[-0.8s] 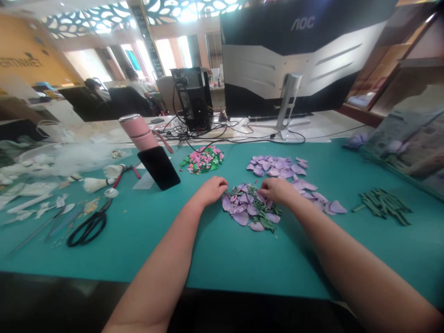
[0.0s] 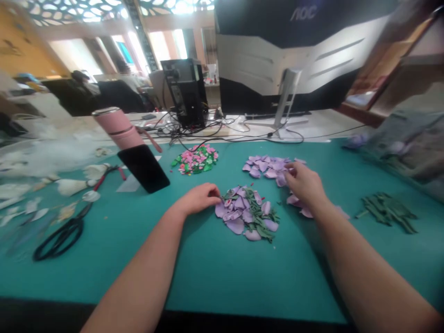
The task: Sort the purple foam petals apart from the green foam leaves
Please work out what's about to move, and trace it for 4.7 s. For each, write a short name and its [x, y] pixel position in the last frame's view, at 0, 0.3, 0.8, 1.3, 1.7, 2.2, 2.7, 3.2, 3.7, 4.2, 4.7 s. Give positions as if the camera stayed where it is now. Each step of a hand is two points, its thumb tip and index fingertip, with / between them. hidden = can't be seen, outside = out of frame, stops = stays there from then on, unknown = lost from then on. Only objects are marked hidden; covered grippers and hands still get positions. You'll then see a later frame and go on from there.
large purple foam petal: [220, 211] [220, 211] [220, 211] [218, 213] [216, 205] [240, 194] [293, 171] hidden hidden hidden hidden
small purple foam petal: [257, 198] [257, 198] [255, 195] [260, 186] [286, 171] hidden hidden hidden hidden hidden hidden
oval purple foam petal: [266, 208] [266, 208] [266, 208] [266, 208] [266, 208] [266, 208] [266, 208] [264, 210] [264, 209] [261, 211] [256, 192]
purple foam petal: hidden hidden hidden hidden hidden hidden hidden hidden hidden [228, 200] [237, 193]
left hand: [220, 202]/[218, 200] [220, 204]/[220, 200] [220, 204]/[217, 203] [217, 206]/[217, 203] [215, 201]/[216, 196] [235, 195]/[233, 186] [222, 198]/[223, 196] [229, 209]/[227, 205] [226, 204]/[225, 205] [225, 197]/[228, 198] [234, 195]/[233, 194]
right hand: [285, 175]/[282, 170] [269, 189]/[266, 190] [259, 194]/[260, 197] [261, 189]/[260, 189] [281, 173]/[280, 171] [242, 195]/[243, 191] [289, 173]/[286, 167] [268, 209]/[266, 205] [269, 211]/[265, 208] [269, 213]/[265, 212] [256, 196]/[263, 197]

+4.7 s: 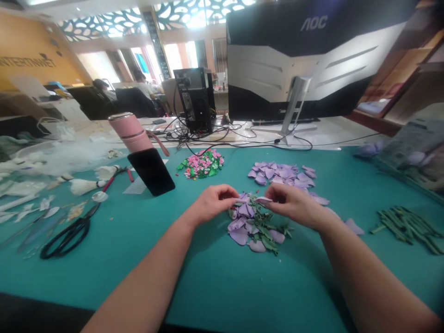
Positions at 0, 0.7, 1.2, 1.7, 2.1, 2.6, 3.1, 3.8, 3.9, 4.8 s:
oval purple foam petal: [264, 200] [283, 178] hidden hidden hidden hidden hidden hidden hidden hidden
purple foam petal: hidden hidden [245, 198] [248, 197] [247, 196] [279, 178] [291, 178] hidden hidden hidden
left hand: [240, 201]/[239, 200] [235, 193]/[235, 189] [242, 196]/[236, 195] [242, 198]/[241, 194] [244, 192]/[243, 189] [242, 186]/[241, 188] [249, 197]/[249, 190] [250, 194]/[248, 190] [252, 191]/[249, 188] [253, 206]/[242, 210]
right hand: [263, 204]/[270, 205] [277, 180]/[285, 184] [281, 185]/[277, 183] [261, 201]/[253, 196] [253, 202]/[249, 194] [278, 182]/[278, 183] [293, 178]/[289, 177] [277, 184]/[271, 184] [270, 187]/[265, 184] [277, 187]/[273, 186]

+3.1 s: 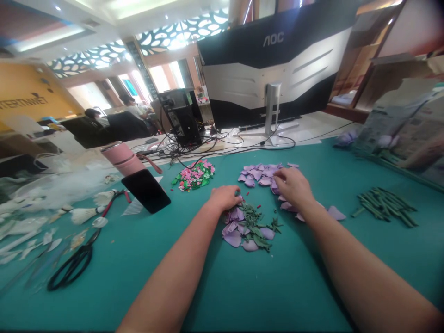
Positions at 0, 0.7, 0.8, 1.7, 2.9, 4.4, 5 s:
purple foam petal: [236, 215] [236, 215] [236, 215] [236, 215] [236, 215] [238, 208] [237, 195]
left hand: [240, 201]/[240, 194] [240, 198]/[238, 195] [240, 195]/[238, 193] [243, 209]/[234, 214] [234, 198]/[232, 202] [236, 210]/[239, 207] [241, 200]/[239, 198]
right hand: [276, 177]/[274, 177] [262, 185]/[258, 185] [256, 189]/[252, 187] [263, 188]/[260, 188] [278, 180]/[275, 180] [249, 199]/[246, 194] [243, 198]/[241, 197]

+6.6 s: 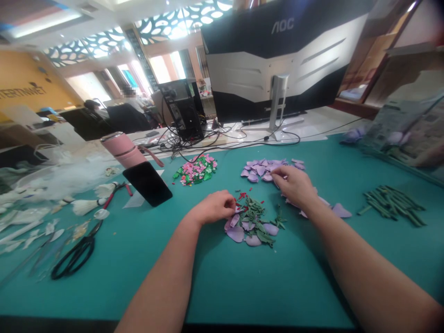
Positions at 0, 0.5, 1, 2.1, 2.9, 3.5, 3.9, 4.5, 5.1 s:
purple foam petal: [237, 210] [241, 202] [290, 170] hidden hidden hidden hidden hidden hidden
rounded purple foam petal: [271, 229] [271, 229] [271, 229] [271, 234] [255, 195] [298, 167] hidden hidden hidden
purple foam petal: hidden hidden hidden hidden [247, 221] [247, 221] [247, 221] [244, 215] [271, 175]
left hand: [231, 212]/[232, 214] [239, 202]/[236, 201] [243, 202]/[243, 203] [272, 236]/[268, 232] [254, 196]/[250, 191] [244, 194]/[242, 197] [243, 216]/[241, 218] [239, 211]/[241, 212] [232, 197]/[231, 199]
right hand: [274, 175]/[270, 177] [241, 204]/[238, 197] [289, 171]/[286, 167] [275, 172]/[269, 170] [255, 191]/[256, 194] [295, 171]/[293, 169] [281, 174]/[279, 173] [266, 180]/[264, 181] [275, 178]/[271, 180]

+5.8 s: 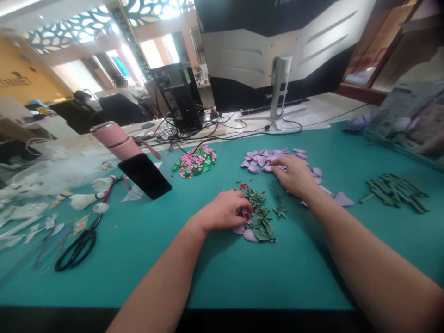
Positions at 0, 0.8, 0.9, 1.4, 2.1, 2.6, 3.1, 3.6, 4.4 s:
purple foam petal with red base: [247, 216] [244, 206] [244, 205] [242, 199] [258, 178] [286, 163] hidden hidden hidden
purple foam petal: hidden hidden hidden hidden [232, 212] [232, 212] [233, 211] [237, 195] [276, 170]
left hand: [245, 219]/[250, 217] [248, 213]/[249, 216] [250, 211]/[249, 215] [242, 199]/[242, 202] [236, 191]/[234, 191] [228, 199]/[229, 201] [233, 213]/[234, 210] [239, 196]/[239, 192] [227, 194]/[228, 196]
right hand: [273, 167]/[269, 167] [269, 168]/[265, 169] [268, 168]/[264, 170] [249, 198]/[243, 196] [264, 180]/[263, 180] [286, 165]/[285, 162] [272, 169]/[271, 170] [251, 184]/[252, 185] [273, 171]/[272, 170]

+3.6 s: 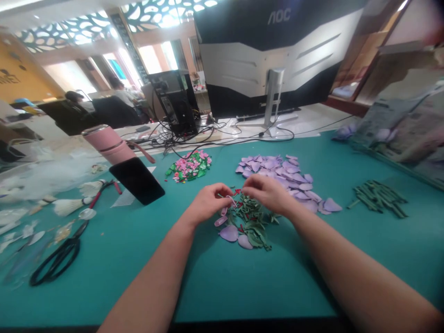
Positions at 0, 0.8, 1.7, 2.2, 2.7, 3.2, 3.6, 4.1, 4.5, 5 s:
purple foam petal: [231, 201] [270, 176] hidden hidden hidden hidden hidden hidden hidden hidden
purple foam petal: [224, 211] [224, 211] [232, 200] [238, 195] [271, 178] hidden hidden hidden hidden hidden
narrow purple foam petal: [221, 221] [221, 221] [221, 221] [221, 221] [221, 223] [225, 218] [238, 200] [267, 177] hidden hidden
left hand: [234, 202]/[233, 197] [222, 199]/[222, 202] [231, 202]/[230, 204] [229, 200]/[227, 202] [220, 224]/[214, 225] [223, 214]/[219, 213] [238, 203]/[236, 203] [227, 200]/[229, 202] [225, 199]/[228, 196] [223, 202]/[224, 200]
right hand: [245, 190]/[246, 191] [267, 177]/[266, 176] [244, 194]/[240, 193] [241, 195]/[242, 196] [269, 176]/[269, 174] [258, 181]/[256, 182] [240, 199]/[241, 199] [264, 176]/[260, 175] [234, 195]/[233, 189] [254, 188]/[249, 187]

